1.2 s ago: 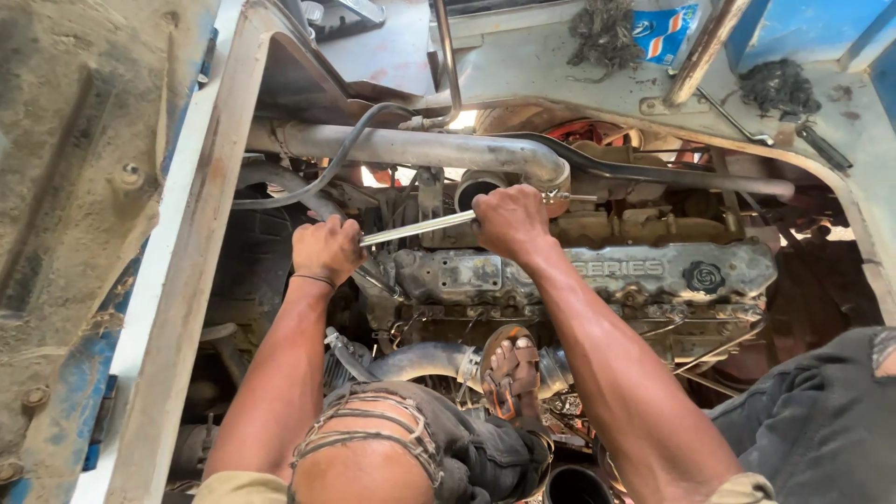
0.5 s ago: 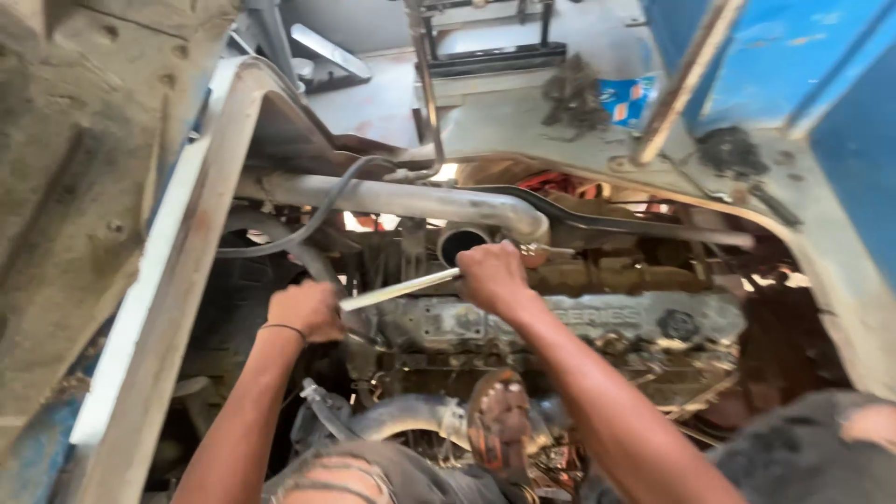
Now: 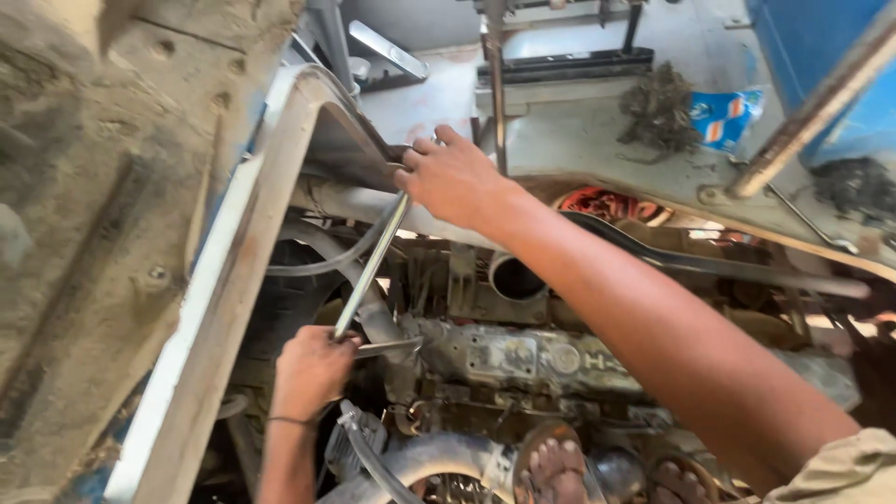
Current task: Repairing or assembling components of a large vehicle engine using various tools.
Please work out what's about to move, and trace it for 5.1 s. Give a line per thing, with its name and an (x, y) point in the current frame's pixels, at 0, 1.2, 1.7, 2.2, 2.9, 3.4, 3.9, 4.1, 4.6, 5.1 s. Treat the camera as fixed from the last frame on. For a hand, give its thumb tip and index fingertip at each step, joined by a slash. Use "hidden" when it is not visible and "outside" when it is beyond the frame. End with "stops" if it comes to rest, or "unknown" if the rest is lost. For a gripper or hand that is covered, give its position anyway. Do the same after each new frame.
long steel socket wrench with extension: (372, 266) (432, 222) (430, 217) (447, 203) (474, 224) (481, 243) (466, 249) (489, 254) (538, 188) (614, 196)
left hand: (354, 341)/(347, 347) (412, 274)/(401, 281) (403, 264)/(382, 266) (413, 238)/(405, 239) (415, 248)/(408, 241) (417, 252)/(411, 248) (412, 251)/(410, 240) (417, 264)/(412, 254) (480, 268)/(467, 256) (578, 267)/(561, 252)
right hand: (419, 199)/(409, 181) (471, 168)/(464, 157) (476, 178)/(468, 158) (485, 175)/(520, 169) (533, 189)/(552, 210) (547, 219)/(561, 239) (559, 254)/(564, 271) (546, 248)/(568, 255) (597, 150)/(604, 121) (675, 144)/(667, 132)

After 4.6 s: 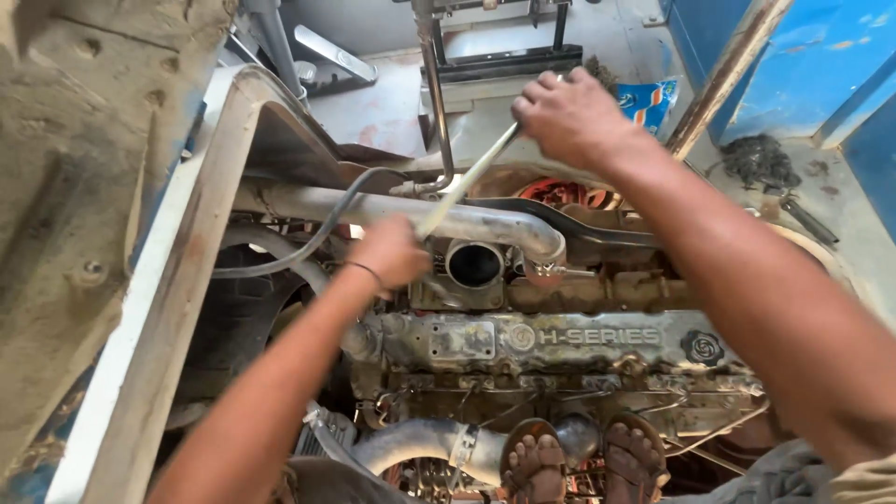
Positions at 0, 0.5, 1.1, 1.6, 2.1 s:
long steel socket wrench with extension: (469, 179) (542, 184) (520, 180) (527, 183) (562, 210)
left hand: (418, 260)/(406, 250) (513, 253)/(498, 241) (514, 244)/(502, 241) (502, 233)/(498, 235) (504, 227)/(499, 228)
right hand: (521, 141)/(526, 113) (594, 133)/(587, 122) (546, 129)/(540, 124) (549, 158)/(559, 149) (597, 210)/(619, 192)

